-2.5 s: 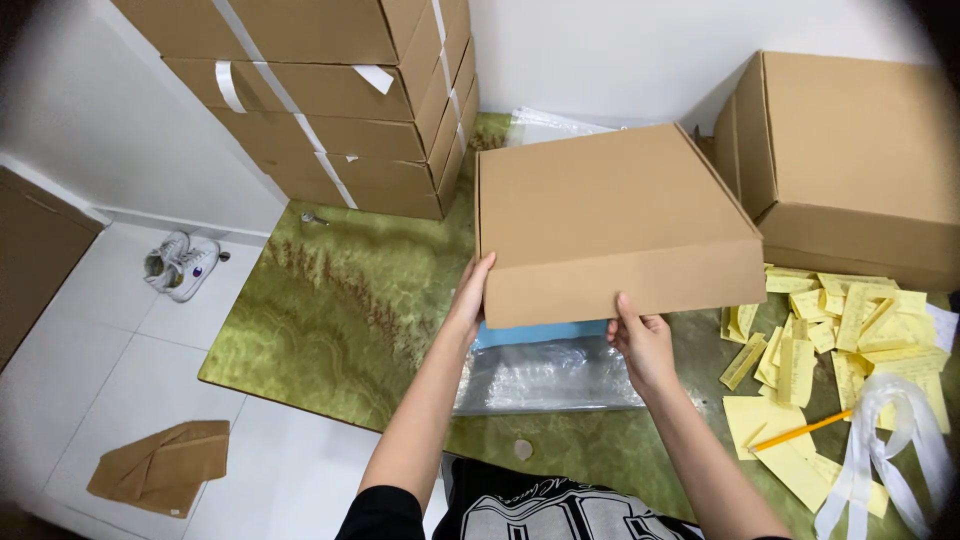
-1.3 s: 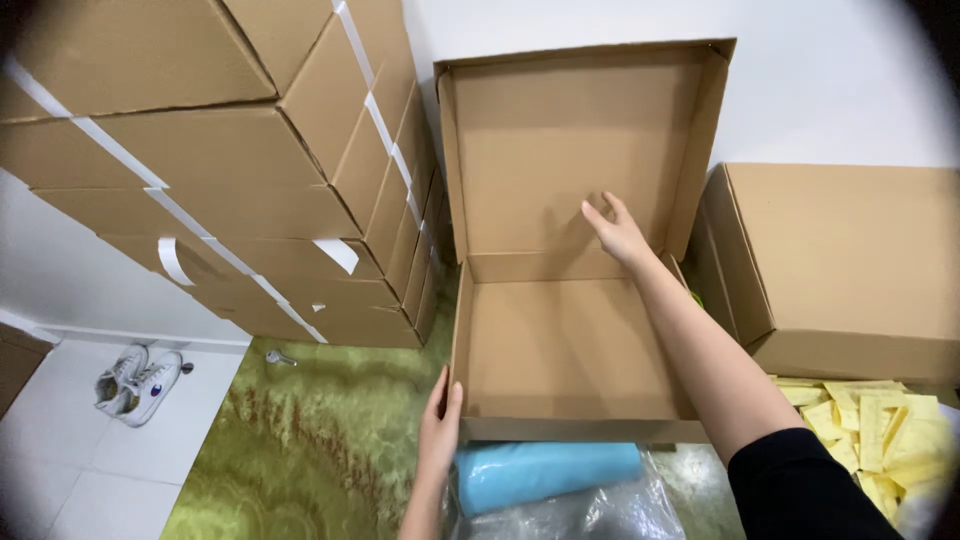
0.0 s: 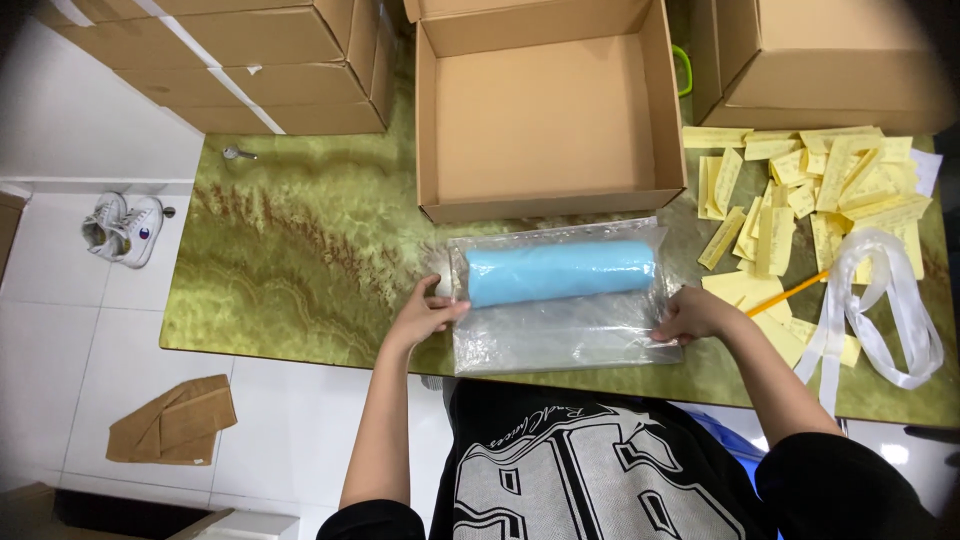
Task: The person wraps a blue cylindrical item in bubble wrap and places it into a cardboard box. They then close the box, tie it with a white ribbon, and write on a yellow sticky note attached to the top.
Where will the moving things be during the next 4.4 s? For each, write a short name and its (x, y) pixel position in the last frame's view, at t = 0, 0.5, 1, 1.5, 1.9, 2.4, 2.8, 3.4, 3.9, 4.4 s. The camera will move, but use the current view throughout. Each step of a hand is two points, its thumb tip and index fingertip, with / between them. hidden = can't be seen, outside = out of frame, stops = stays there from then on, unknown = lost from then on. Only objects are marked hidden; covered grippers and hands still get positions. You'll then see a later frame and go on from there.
brown cardboard mailer box: (543, 112) (543, 112) (543, 112) (543, 112) (543, 112) (547, 82) (551, 73) (552, 116) (547, 135) (547, 141)
blue roll in clear plastic bag: (561, 293) (563, 293) (562, 231) (542, 106) (542, 125) (542, 132) (542, 132) hidden hidden hidden
left hand: (469, 305)/(436, 278) (490, 270)/(477, 272) (459, 221)/(444, 215) (472, 94)/(449, 94) (471, 112)/(448, 115) (467, 115)/(437, 106) (390, 119)/(368, 108) (361, 130)/(378, 122) (428, 197)/(409, 179) (440, 182)/(420, 188)
right hand: (650, 337)/(666, 332) (626, 268)/(639, 281) (665, 216)/(660, 189) (597, 55)/(619, 58) (645, 2)/outside outside outside (710, 170)/(774, 109) (695, 256)/(675, 180) (695, 234)/(685, 192)

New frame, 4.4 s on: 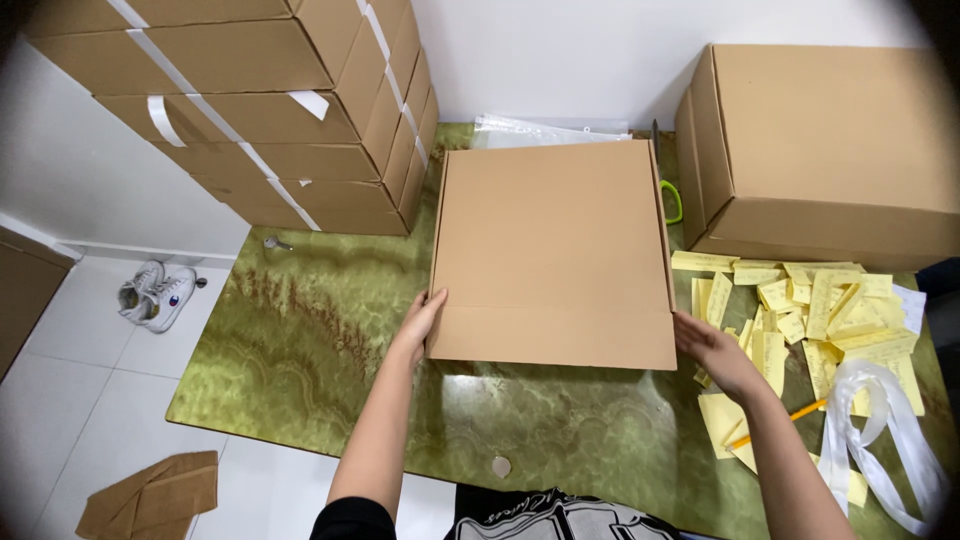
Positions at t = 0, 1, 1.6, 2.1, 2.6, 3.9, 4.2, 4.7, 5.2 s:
brown cardboard mailer box: (552, 252) (568, 231) (557, 256) (571, 237) (552, 226) (551, 239) (558, 272) (553, 294) (549, 306)
left hand: (450, 286)/(432, 288) (427, 261)/(435, 239) (330, 232)/(378, 220) (345, 230)/(354, 200) (341, 221)/(345, 204) (397, 260)/(355, 228) (401, 291)/(393, 294) (464, 342)/(430, 325) (578, 347)/(571, 312)
right hand: (688, 352)/(677, 311) (723, 254)/(710, 217) (756, 240)/(727, 208) (754, 220)/(725, 226) (769, 200)/(732, 255) (711, 246)/(733, 197) (700, 293)/(711, 263) (676, 367)/(693, 354) (855, 455)/(883, 459)

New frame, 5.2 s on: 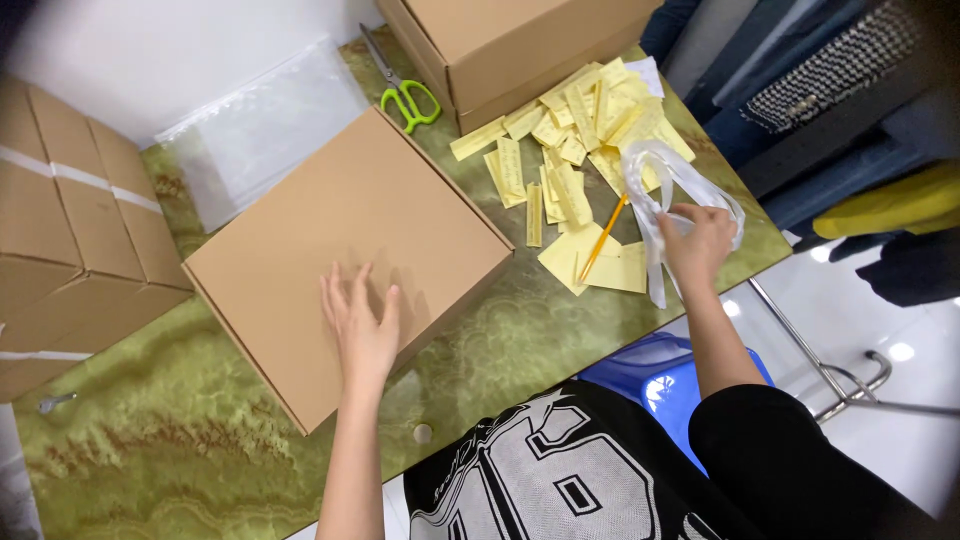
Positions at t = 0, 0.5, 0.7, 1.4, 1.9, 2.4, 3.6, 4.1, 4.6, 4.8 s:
white ribbon: (672, 195) (682, 187) (679, 185) outside outside hidden hidden outside hidden outside
left hand: (396, 295)/(371, 268) (450, 294)/(441, 275) (462, 295)/(455, 276) (337, 459)/(338, 425) outside outside outside outside outside outside
right hand: (661, 219)/(677, 209) (641, 218)/(663, 215) (650, 209)/(666, 207) (388, 493)/(394, 470) outside outside outside outside outside outside

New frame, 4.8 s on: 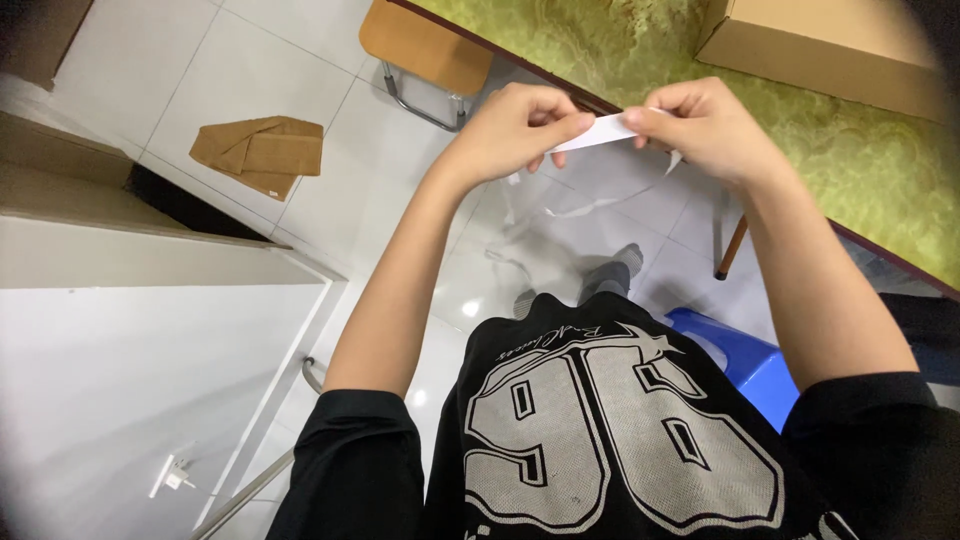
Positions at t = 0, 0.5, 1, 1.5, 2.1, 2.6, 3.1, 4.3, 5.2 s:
brown cardboard mailer box: (828, 50) (828, 50) (828, 50) (828, 50) (828, 50) (828, 50) (828, 50) outside outside
white ribbon: (603, 132) (618, 139) (651, 126) (752, 61) outside outside outside outside outside
left hand: (590, 122)/(576, 147) (601, 127)/(590, 148) (669, 110)/(651, 135) (672, 42)/(650, 60) outside outside outside outside outside
right hand: (625, 116)/(638, 145) (669, 111)/(651, 165) (682, 83)/(638, 143) (850, 69)/(845, 111) outside outside outside outside outside

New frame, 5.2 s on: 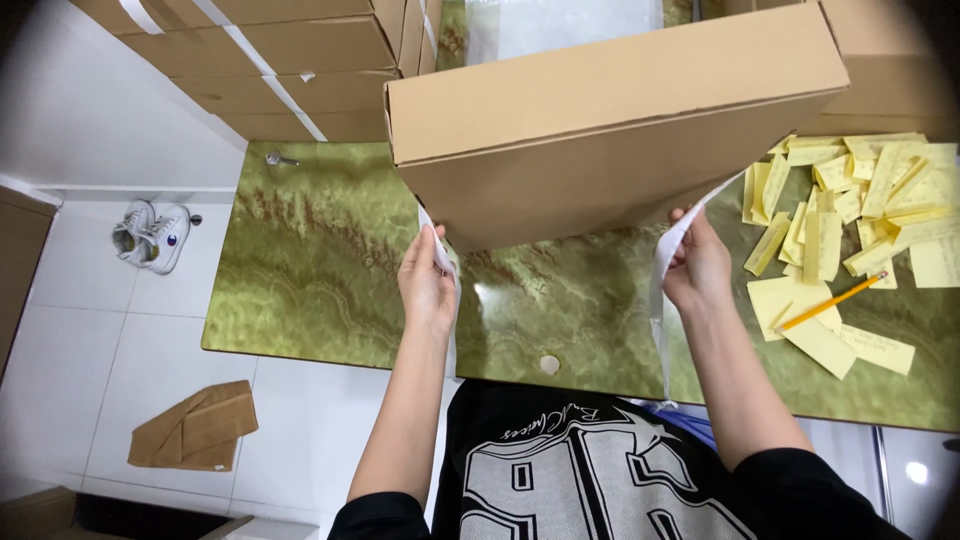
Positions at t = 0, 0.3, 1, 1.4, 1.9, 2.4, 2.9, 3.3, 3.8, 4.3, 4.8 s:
white ribbon: (667, 247) (624, 264) (586, 257) (585, 262) (584, 257) (578, 259) (582, 254) (576, 252) (586, 236) stops
left hand: (429, 228)/(433, 230) (492, 248)/(493, 243) (602, 247)/(596, 259) (592, 261)/(583, 264) (577, 268)/(583, 249) (568, 256)/(580, 248) (562, 253)/(569, 260) (553, 287)/(572, 287) (592, 67)/(638, 58) outside (602, 227)/(592, 201)
right hand: (697, 200)/(682, 214) (654, 228)/(647, 228) (595, 245)/(595, 252) (595, 244)/(596, 253) (587, 277)/(596, 258) (581, 280)/(584, 249) (593, 256)/(592, 262) (592, 241)/(593, 247) (594, 238)/(595, 257) (597, 240)/(592, 254) (598, 241)/(591, 250)

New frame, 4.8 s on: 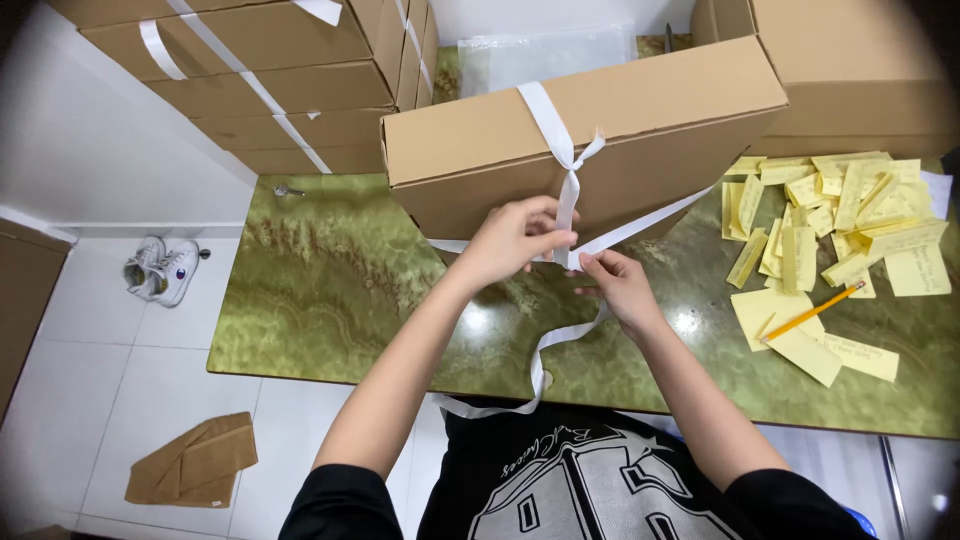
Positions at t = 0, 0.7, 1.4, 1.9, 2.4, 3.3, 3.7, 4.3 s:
brown cardboard mailer box: (578, 153) (578, 153) (578, 153) (578, 153) (581, 166) (558, 126) (572, 190) (540, 290)
white ribbon: (569, 255) (571, 232) (567, 216) (567, 217) (561, 226) (527, 185) (493, 270) (505, 226)
left hand: (575, 236)/(566, 214) (578, 113)/(566, 109) (563, 97)/(533, 61) (572, 93)/(565, 88) (579, 198)/(571, 94) (501, 107)/(475, 44) (442, 220)/(454, 81) (501, 346)/(534, 274)
right hand: (579, 255)/(574, 264) (575, 250)/(565, 256) (562, 256)/(561, 261) (561, 264)/(556, 260) (551, 268)/(547, 265) (579, 225)/(571, 220) (588, 208)/(567, 214) (576, 130)/(549, 154)

